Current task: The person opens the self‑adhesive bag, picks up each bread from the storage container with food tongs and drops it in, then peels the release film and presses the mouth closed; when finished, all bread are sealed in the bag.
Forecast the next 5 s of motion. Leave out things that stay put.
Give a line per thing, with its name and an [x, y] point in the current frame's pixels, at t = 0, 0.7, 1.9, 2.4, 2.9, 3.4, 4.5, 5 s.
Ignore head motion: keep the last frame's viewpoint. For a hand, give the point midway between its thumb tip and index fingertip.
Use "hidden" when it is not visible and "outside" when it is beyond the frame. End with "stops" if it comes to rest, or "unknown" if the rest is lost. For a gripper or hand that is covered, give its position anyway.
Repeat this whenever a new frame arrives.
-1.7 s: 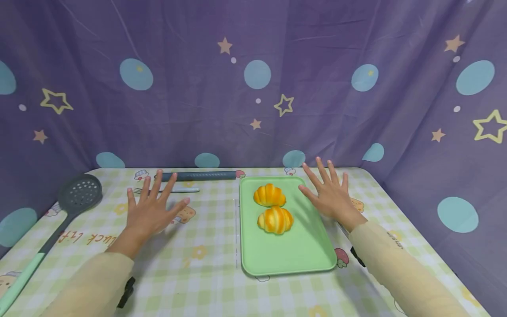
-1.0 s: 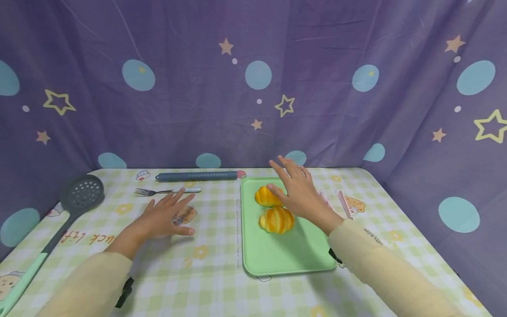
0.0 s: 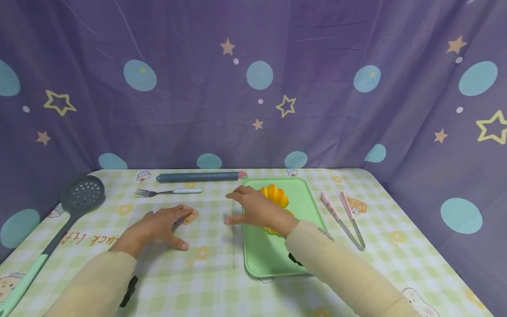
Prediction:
left hand: [184, 228] [175, 227] [176, 227] [177, 228] [193, 223] [190, 223] [178, 228] [176, 228]
right hand: [220, 209] [214, 224] [218, 230] stops

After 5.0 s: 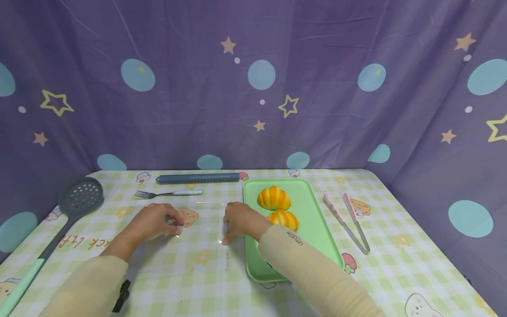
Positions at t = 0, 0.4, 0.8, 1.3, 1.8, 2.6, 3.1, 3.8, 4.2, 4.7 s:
left hand: [176, 231] [177, 230] [176, 228] [176, 223] [173, 221] [170, 215] [170, 213] [170, 215] stops
right hand: [219, 234] [219, 234] [219, 234] [219, 234] [219, 234] [218, 234] [219, 234] [219, 234] [219, 232] [221, 217]

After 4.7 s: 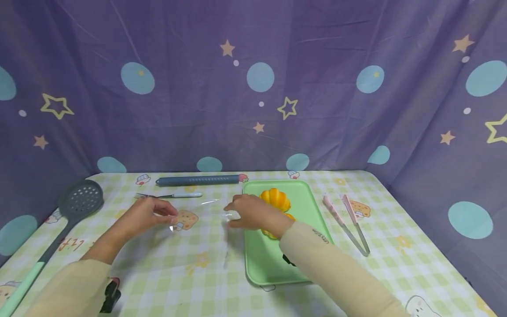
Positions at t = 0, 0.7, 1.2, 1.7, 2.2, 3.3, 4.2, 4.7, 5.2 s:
pink food tongs: [349, 225] [349, 225] [349, 225] [349, 225] [349, 225] [351, 223] [351, 220] [350, 215] [348, 208]
right hand: [220, 219] [253, 198] [289, 194] [316, 195] [334, 203] [339, 218] [338, 219] [339, 210] [339, 208]

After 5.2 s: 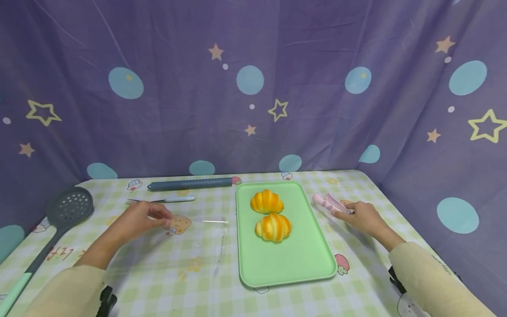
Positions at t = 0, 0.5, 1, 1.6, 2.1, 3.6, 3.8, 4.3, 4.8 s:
pink food tongs: [338, 208] [336, 206] [331, 197] [321, 202] [310, 212] [299, 217] stops
right hand: [331, 207] [330, 208] [328, 200] [316, 204] [305, 213] [295, 220] stops

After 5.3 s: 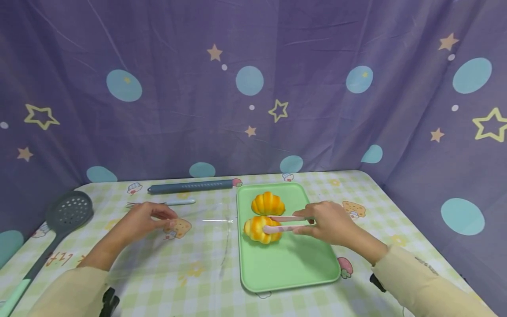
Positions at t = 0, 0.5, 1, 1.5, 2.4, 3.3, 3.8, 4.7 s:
pink food tongs: [290, 224] [263, 221] [241, 221] [223, 223] [211, 224] [200, 228] [209, 224] [242, 215]
striped yellow croissant: [263, 229] [236, 227] [217, 230] [199, 233] [187, 234] [177, 241] stops
right hand: [288, 225] [263, 223] [241, 224] [223, 224] [212, 223] [201, 227] [208, 223] [241, 215]

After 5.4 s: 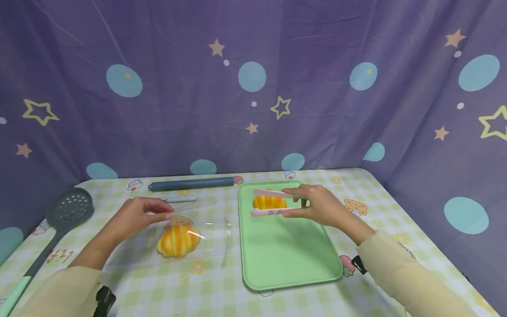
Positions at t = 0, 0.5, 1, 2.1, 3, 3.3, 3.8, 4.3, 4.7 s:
pink food tongs: [280, 203] [300, 201] [301, 201] [297, 203] [297, 203] [295, 204] [277, 211] [257, 217] [246, 218]
striped yellow croissant: [269, 202] [269, 202] [269, 202] [269, 200] [268, 199] [264, 201] [245, 209] [225, 217] [214, 218]
right hand: [277, 204] [296, 202] [297, 202] [291, 203] [292, 204] [291, 205] [274, 212] [254, 218] [242, 218]

